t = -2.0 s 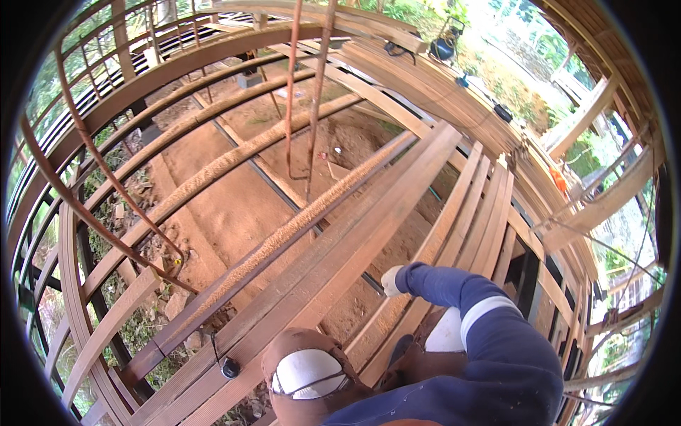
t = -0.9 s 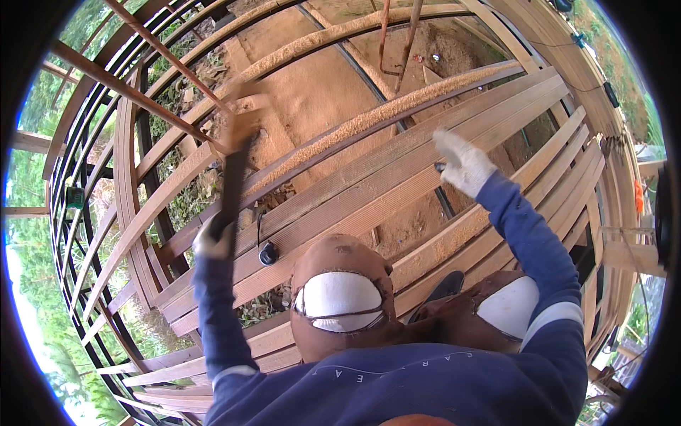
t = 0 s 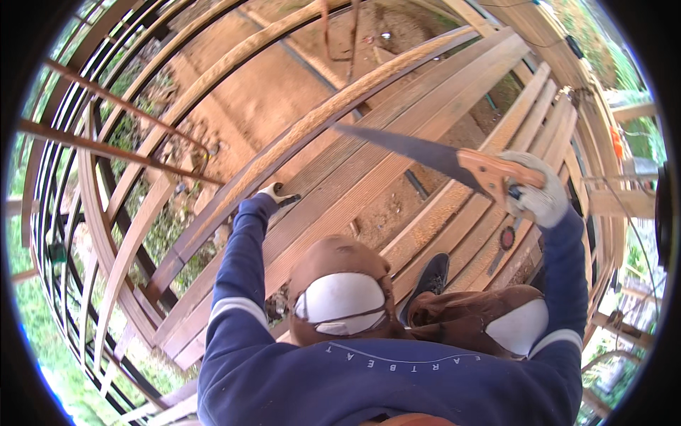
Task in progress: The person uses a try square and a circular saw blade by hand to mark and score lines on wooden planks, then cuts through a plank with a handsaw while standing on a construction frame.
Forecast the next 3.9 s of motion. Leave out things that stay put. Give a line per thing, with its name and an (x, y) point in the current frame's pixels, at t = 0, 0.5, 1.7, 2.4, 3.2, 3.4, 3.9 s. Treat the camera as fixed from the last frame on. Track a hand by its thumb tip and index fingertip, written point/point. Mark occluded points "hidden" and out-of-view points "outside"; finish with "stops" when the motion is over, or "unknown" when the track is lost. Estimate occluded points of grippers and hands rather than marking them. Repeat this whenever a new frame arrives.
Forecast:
handsaw with wooden handle: (447, 162) (438, 180) (383, 144) (363, 158) (479, 178) (480, 181) (465, 177)
black tape measure with strap: hidden hidden (251, 279) (225, 320) stops
weathered grey-brown grooved plank: (325, 165) (315, 168) (253, 204) (253, 204) (323, 153) (327, 151) (299, 172)
left hand: (296, 198)/(278, 184) (297, 195)/(276, 188) (263, 281)/(245, 270) (246, 261)/(222, 254) (277, 178)/(270, 186) (286, 185)/(270, 184) (285, 216)/(259, 188)
right hand: (519, 194)/(501, 158) (509, 231)/(500, 185) (445, 175)/(434, 143) (418, 185)/(412, 153) (527, 241)/(533, 201) (524, 234)/(526, 198) (518, 225)/(519, 189)

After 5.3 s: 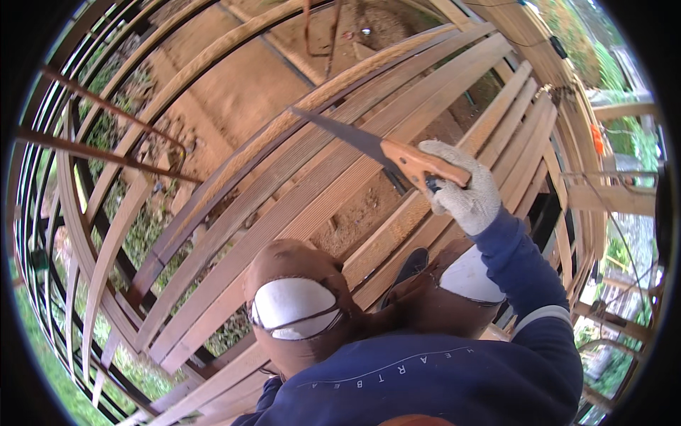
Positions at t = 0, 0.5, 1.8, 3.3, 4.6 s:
handsaw with wooden handle: (381, 149) (433, 150) (446, 184) (372, 202) (363, 242)
weathered grey-brown grooved plank: (293, 160) (269, 181) (274, 120) (250, 130) (250, 130)
light brown grooved plank: (327, 201) (327, 201) (327, 201) (311, 210) (330, 211)
left hand: (286, 362)/(271, 366) (225, 250)/(200, 224) (230, 192)/(212, 183) (287, 264)/(271, 238) (305, 198)/(293, 216)
right hand: (436, 187)/(428, 151) (488, 203)/(484, 164) (499, 238)/(500, 197) (431, 233)/(414, 196) (400, 281)/(397, 251)

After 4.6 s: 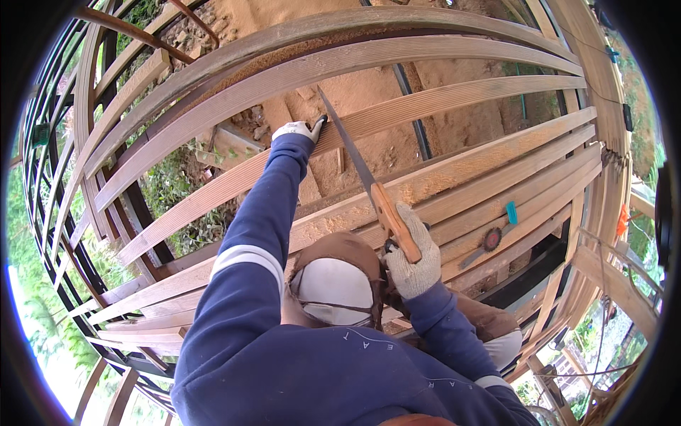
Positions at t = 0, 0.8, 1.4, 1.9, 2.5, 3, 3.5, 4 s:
handsaw with wooden handle: (369, 181) (376, 200) (360, 172) (357, 159) (364, 182) (345, 145) (375, 201) (374, 195)
light brown grooved plank: (346, 128) (348, 135) (350, 136) (352, 133) (349, 135) (347, 137) (326, 144) (320, 142)
left hand: (323, 119)/(304, 134) (331, 132)/(313, 150) (333, 132)/(315, 149) (331, 133)/(314, 149) (329, 131)/(315, 147) (317, 131)/(303, 140) (271, 164)/(262, 169) (270, 166)/(262, 169)
right hand: (393, 244)/(403, 208) (400, 273)/(411, 233) (383, 229)/(396, 191) (382, 220)/(393, 185) (384, 242)/(399, 207) (367, 182)/(371, 157) (406, 267)/(418, 228) (402, 259)/(412, 225)

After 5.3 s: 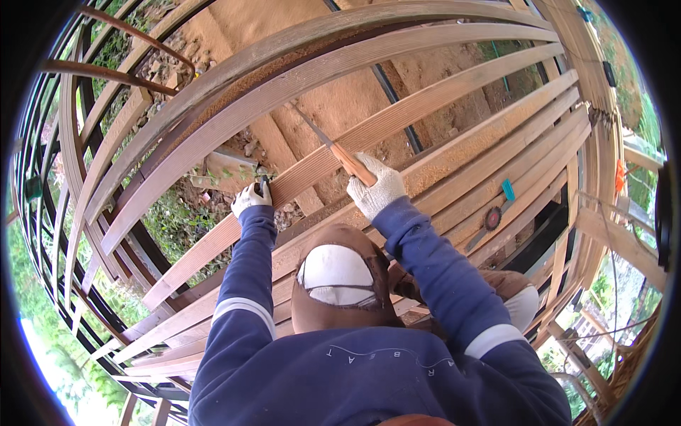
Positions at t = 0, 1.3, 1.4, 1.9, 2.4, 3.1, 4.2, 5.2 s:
handsaw with wooden handle: (332, 147) (389, 223) (351, 172) (351, 173) (354, 175) (339, 157) (359, 170) (488, 188)
light brown grooved plank: (328, 158) (320, 155) (321, 156) (302, 160) (297, 162) (299, 169) (311, 165) (441, 143)
left hand: (263, 181)/(256, 188) (259, 189)/(252, 194) (263, 185)/(255, 190) (264, 185)/(256, 188) (268, 182)/(259, 188) (267, 185)/(258, 190) (266, 181)/(257, 188) (344, 193)/(327, 155)
right hand: (354, 177)/(359, 155) (415, 269)/(420, 234) (379, 217)/(386, 188) (383, 213)/(386, 185) (390, 218)/(393, 192) (371, 195)/(372, 170) (399, 210)/(398, 181) (459, 230)/(458, 215)

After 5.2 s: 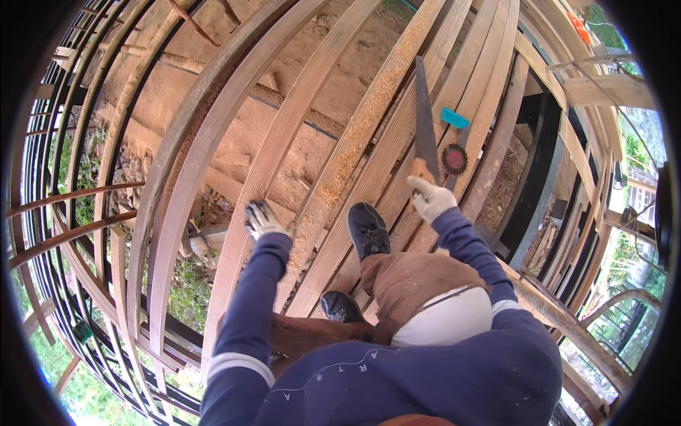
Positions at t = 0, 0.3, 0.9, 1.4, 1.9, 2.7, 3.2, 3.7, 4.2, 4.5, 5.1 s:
handsaw with wooden handle: (426, 136) (408, 147) stops
try square with teal handle: (461, 141) (461, 141) (461, 141) (461, 144) (441, 133) (263, 221) (260, 223) (265, 216) stops
small red-centred circular saw blade: (454, 160) (454, 160) (454, 160) (459, 151) (451, 140) stops
light brown grooved plank: (271, 154) (235, 207) stops
left hand: (292, 223)/(260, 200) (293, 225)/(272, 202) (274, 210)/(253, 196) (272, 211)/(253, 197) (274, 210)/(255, 196) (222, 214)/(224, 210) (227, 212)/(225, 209) (236, 208)/(231, 205) (235, 211)/(230, 208) stops
right hand: (418, 199)/(410, 184) (399, 208)/(394, 189) (442, 186)/(460, 180) (439, 183)/(461, 168) (435, 171)/(450, 148) (312, 235)/(295, 229) (338, 249)/(312, 229) stops

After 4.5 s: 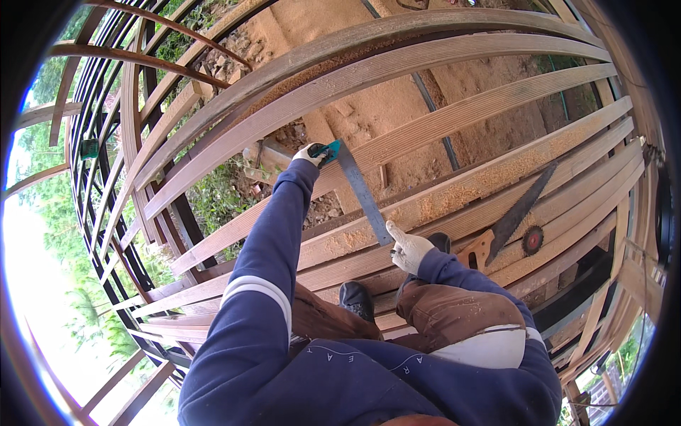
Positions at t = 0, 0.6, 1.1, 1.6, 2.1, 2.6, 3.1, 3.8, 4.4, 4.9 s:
try square with teal handle: (359, 184) (359, 184) (358, 186) (357, 186) (359, 186) (359, 187) (354, 187) (459, 161) (551, 247) (545, 247)
light brown grooved plank: (361, 159) (361, 159) (361, 159) (361, 159) (361, 159) (361, 159) (361, 159) (361, 159) (361, 159) (347, 167)
left hand: (326, 154)/(323, 148) (322, 154)/(321, 148) (323, 154)/(321, 147) (323, 153)/(321, 147) (323, 153)/(322, 147) (324, 153)/(322, 147) (322, 154)/(320, 149) (384, 100)/(385, 93) (393, 221)/(392, 197) (318, 197)/(306, 169)

